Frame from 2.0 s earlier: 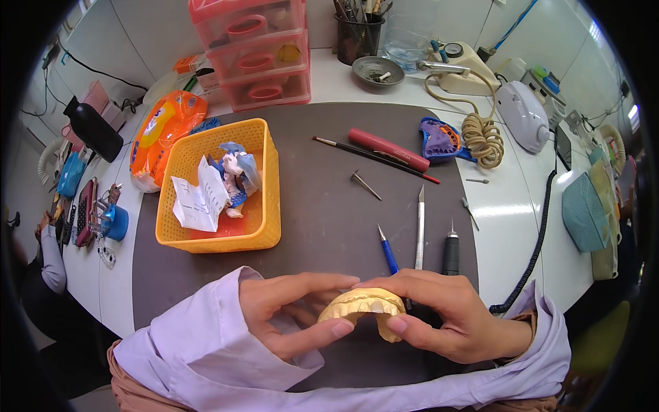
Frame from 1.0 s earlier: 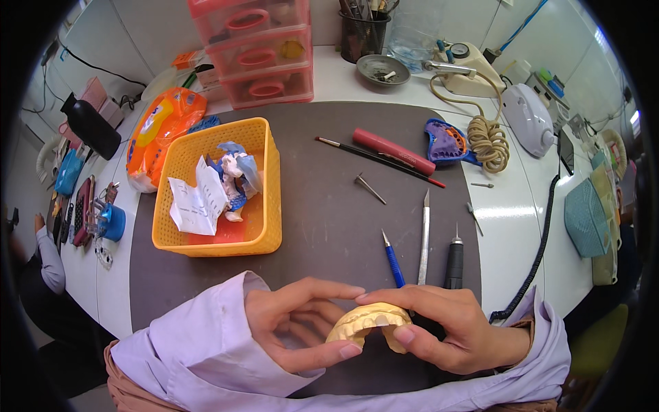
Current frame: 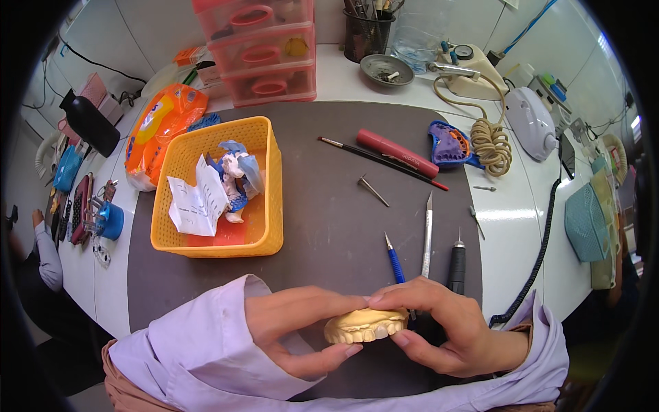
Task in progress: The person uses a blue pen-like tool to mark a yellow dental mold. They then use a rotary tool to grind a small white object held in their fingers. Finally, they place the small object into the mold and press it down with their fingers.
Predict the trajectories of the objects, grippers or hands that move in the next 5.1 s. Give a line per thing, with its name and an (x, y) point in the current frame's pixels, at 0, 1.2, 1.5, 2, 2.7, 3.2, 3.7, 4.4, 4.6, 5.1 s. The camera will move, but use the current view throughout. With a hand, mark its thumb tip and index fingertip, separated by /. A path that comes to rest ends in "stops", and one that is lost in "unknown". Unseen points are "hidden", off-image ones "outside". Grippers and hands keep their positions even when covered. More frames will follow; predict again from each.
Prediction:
small white tooth crown: (381, 332) (380, 337) (372, 341) (376, 335) (378, 331) (379, 327) (379, 325) (376, 332) (376, 336) (372, 346)
right hand: (397, 339)/(381, 301) (395, 342)/(381, 305) (390, 346)/(381, 311) (393, 348)/(382, 311) (395, 347)/(371, 334) (397, 346)/(388, 280) (394, 345)/(383, 289) (390, 350)/(383, 295) (390, 351)/(383, 296) (390, 349)/(383, 303)

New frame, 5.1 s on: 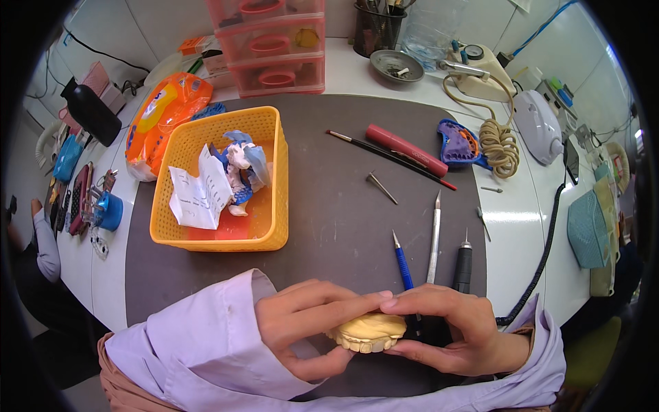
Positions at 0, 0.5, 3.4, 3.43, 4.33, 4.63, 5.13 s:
small white tooth crown: (377, 346) (376, 346) (375, 346) (376, 345) (371, 336) (368, 325) hidden
left hand: (337, 351)/(384, 296) (339, 348)/(387, 292) (338, 349)/(384, 299) (338, 349)/(384, 299) (348, 346)/(373, 303) (356, 346)/(334, 331) outside/(286, 374)
right hand: (394, 350)/(391, 303) (395, 348)/(388, 306) (394, 351)/(386, 311) (394, 350)/(387, 311) (390, 346)/(385, 304) (384, 334)/(385, 297) unknown

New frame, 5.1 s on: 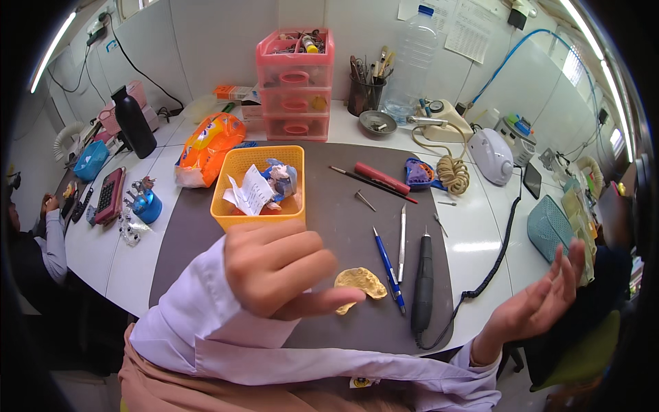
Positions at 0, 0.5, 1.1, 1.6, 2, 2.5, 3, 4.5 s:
yellow dental mold: (359, 281) (359, 281) (321, 309) (312, 310) (308, 307) (312, 312) stops
small white tooth crown: hidden hidden hidden (319, 304) (316, 300) (328, 360) (307, 360) (297, 319)
left hand: (355, 298)/(316, 268) (160, 411)/outside (313, 319)/(314, 300) (312, 307)/(309, 297) (311, 306)/(306, 295) (329, 365)/(321, 352) (315, 362)/(306, 357) (298, 321)/(291, 321)
right hand: (545, 282)/(563, 258) (348, 318)/(380, 274) (309, 345)/(332, 295) (327, 311)/(329, 301) (326, 302)/(328, 290) (327, 362)/(326, 351) (398, 370)/(421, 328) (492, 181)/(493, 195)

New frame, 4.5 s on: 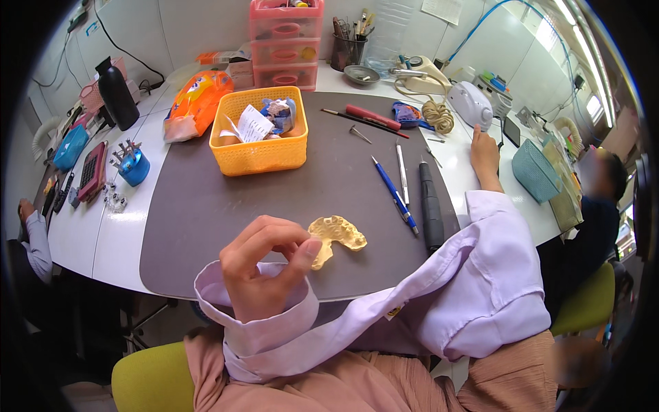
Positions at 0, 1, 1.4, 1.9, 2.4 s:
small white tooth crown: (314, 240) (324, 255) (317, 253) hidden hidden
black rotary handpiece: (430, 206) (436, 215) (516, 200) (452, 186) (468, 141)
left hand: (315, 243)/(308, 242) (325, 260)/(315, 253) (317, 259)/(309, 254) unknown
right hand: (475, 126)/(476, 141) (431, 171)/(429, 168) (514, 150)/(487, 135) (453, 163)/(422, 126) (484, 169)/(453, 141)

